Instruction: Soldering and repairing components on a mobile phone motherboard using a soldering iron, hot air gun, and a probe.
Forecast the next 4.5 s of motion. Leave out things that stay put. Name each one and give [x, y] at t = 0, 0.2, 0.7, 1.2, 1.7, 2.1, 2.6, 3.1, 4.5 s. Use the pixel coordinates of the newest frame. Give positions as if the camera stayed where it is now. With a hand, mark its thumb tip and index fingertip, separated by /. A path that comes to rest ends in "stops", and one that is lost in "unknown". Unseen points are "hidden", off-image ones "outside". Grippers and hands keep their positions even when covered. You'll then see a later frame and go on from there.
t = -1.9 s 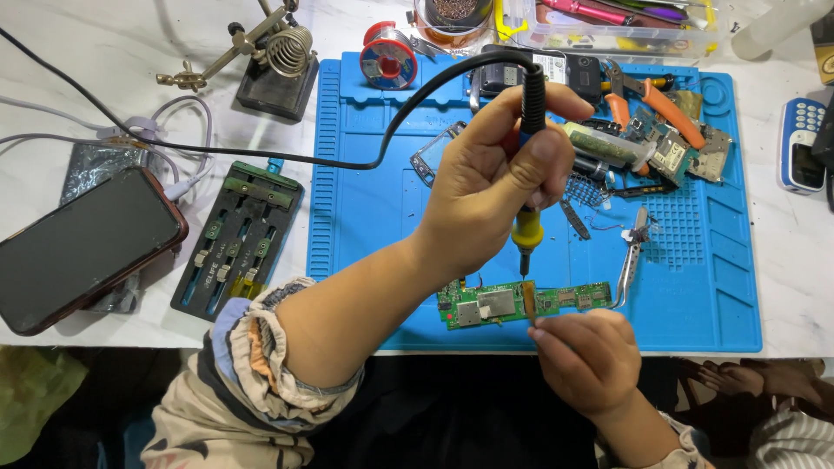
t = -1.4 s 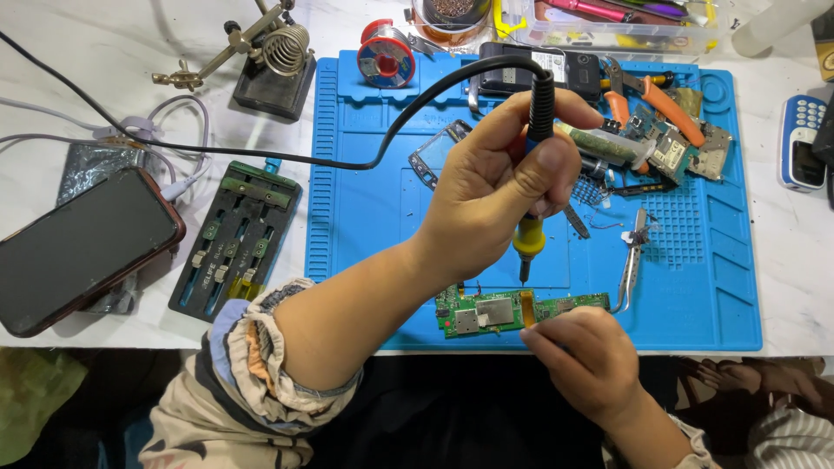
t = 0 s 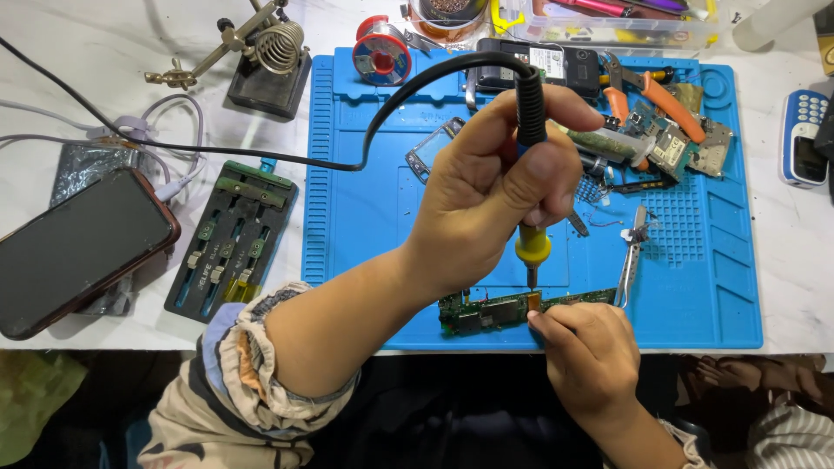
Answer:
soldering iron with blue and yellow handle: [533, 195] [534, 197] [534, 192] [534, 191] [536, 192] [537, 191] [536, 192] [535, 189] [505, 180]
left hand: [548, 153]/[588, 127] [556, 155]/[590, 124] [547, 140]/[581, 121] [547, 140]/[581, 121] [551, 143]/[583, 120] [554, 145]/[585, 122] [552, 145]/[585, 124] [551, 140]/[582, 117] [517, 118]/[554, 90]
right hand: [550, 312]/[533, 317] [555, 313]/[530, 317] [542, 316]/[534, 318] [542, 317]/[532, 317] [541, 316]/[534, 320] [541, 316]/[534, 320] [541, 317]/[534, 320] [543, 317]/[534, 321] [523, 327]/[529, 319]

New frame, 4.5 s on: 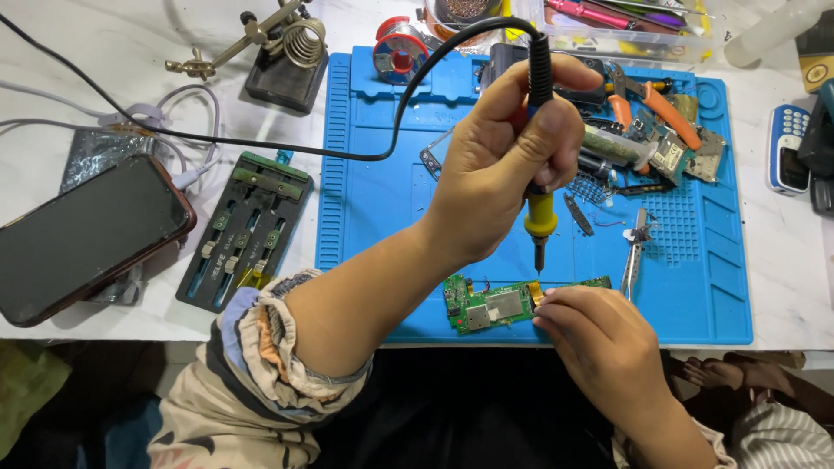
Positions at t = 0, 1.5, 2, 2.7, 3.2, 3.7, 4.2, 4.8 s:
soldering iron with blue and yellow handle: [540, 169] [581, 180] [580, 182] [578, 182] [579, 184] stops
left hand: [556, 111]/[590, 86] [589, 137]/[616, 116] [591, 141]/[616, 124] [591, 141]/[616, 124] [592, 143]/[621, 126] [589, 143]/[614, 126] [594, 146]/[619, 129] [597, 145]/[619, 134]
right hand: [537, 318]/[543, 310] [558, 325]/[540, 323] stops

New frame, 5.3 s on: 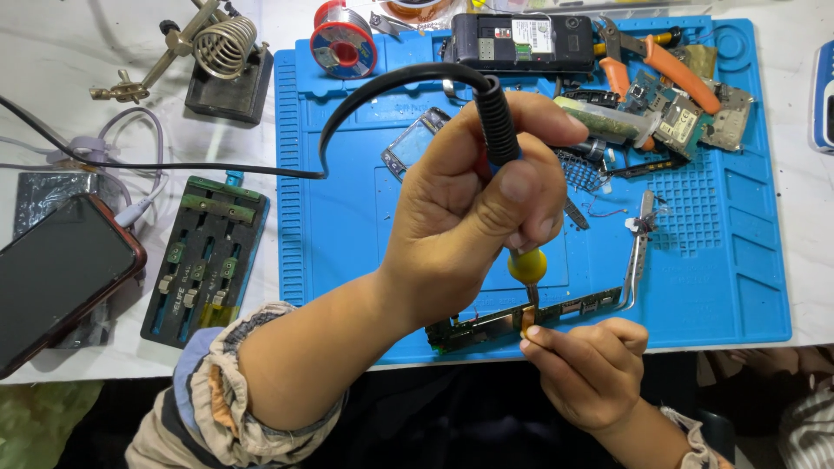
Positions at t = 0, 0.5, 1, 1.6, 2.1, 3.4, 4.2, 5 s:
left hand: [529, 169]/[569, 137] [529, 169]/[572, 134] [531, 169]/[574, 141] [515, 165]/[563, 127] [511, 171]/[558, 134] [527, 192]/[576, 154] [527, 161]/[570, 127] [514, 167]/[563, 128]

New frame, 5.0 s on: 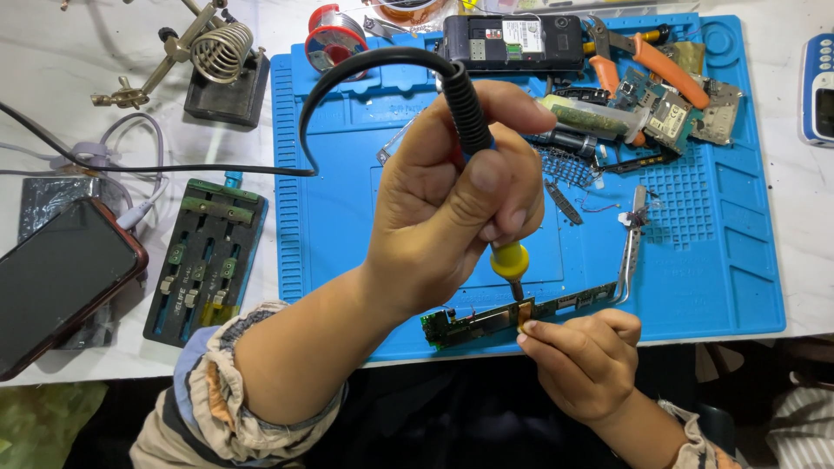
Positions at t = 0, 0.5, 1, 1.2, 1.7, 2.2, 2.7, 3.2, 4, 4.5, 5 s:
soldering iron with blue and yellow handle: [495, 208] [496, 207] [473, 188] [452, 178] [455, 187] [454, 187] [445, 198] [462, 189] [505, 178] [469, 144] [475, 161]
green phone motherboard with orange flex cable: [517, 315] [516, 315] [515, 313] [510, 315] [501, 316] [502, 317] [500, 328] [507, 318] [523, 307] stops
left hand: [494, 161]/[541, 124] [505, 161]/[549, 127] [473, 130]/[514, 96] [452, 104]/[486, 70] [460, 107]/[501, 77] [461, 108]/[499, 81] [444, 111]/[483, 81] [458, 106]/[490, 74] [469, 98]/[511, 70] [429, 90]/[462, 70] [449, 110]/[480, 89]
right hand: [534, 333]/[521, 339] [535, 335]/[518, 338] [530, 327]/[521, 340] [522, 324]/[525, 316] [534, 289]/[539, 279] [522, 323]/[539, 300] [522, 343]/[555, 320] [524, 333]/[530, 331] [531, 340]/[523, 344] [552, 322]/[563, 324] [542, 323]/[539, 285]

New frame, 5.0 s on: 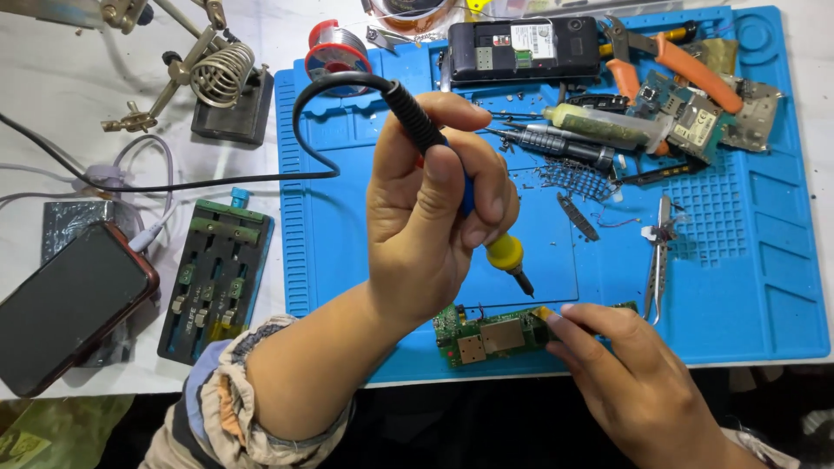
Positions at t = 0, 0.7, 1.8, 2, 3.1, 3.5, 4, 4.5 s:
soldering iron with blue and yellow handle: [474, 206] [469, 210] [538, 202] [537, 204] [512, 211] [518, 214] stops
green phone motherboard with orange flex cable: [534, 331] [532, 335] [552, 331] stops
left hand: [444, 153]/[479, 127] [445, 156]/[486, 131] [483, 161]/[522, 143] [486, 163]/[520, 145] [469, 165]/[509, 138] [476, 174]/[511, 149] [475, 178]/[509, 154] [480, 177]/[519, 152]
right hand: [557, 352]/[553, 314] [548, 361]/[539, 350] [555, 355]/[561, 365] [554, 355]/[562, 364] [545, 353]/[560, 364] [546, 351]/[558, 365] stops

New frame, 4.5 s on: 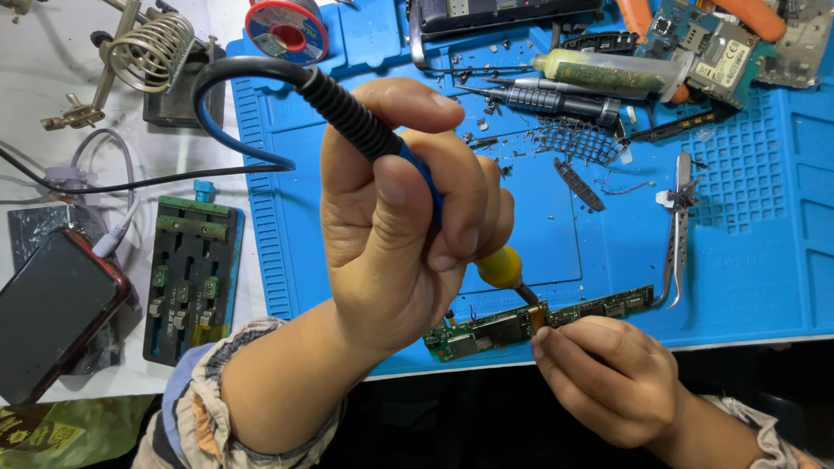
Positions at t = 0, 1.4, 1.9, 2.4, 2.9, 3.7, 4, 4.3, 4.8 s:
soldering iron with blue and yellow handle: [448, 216] [440, 212] [439, 218] [436, 216] [433, 222] stops
left hand: [390, 168]/[447, 128] [379, 156]/[432, 114] [383, 156]/[436, 115] [376, 158]/[432, 114] [371, 171]/[427, 126] [380, 173]/[436, 131] stops

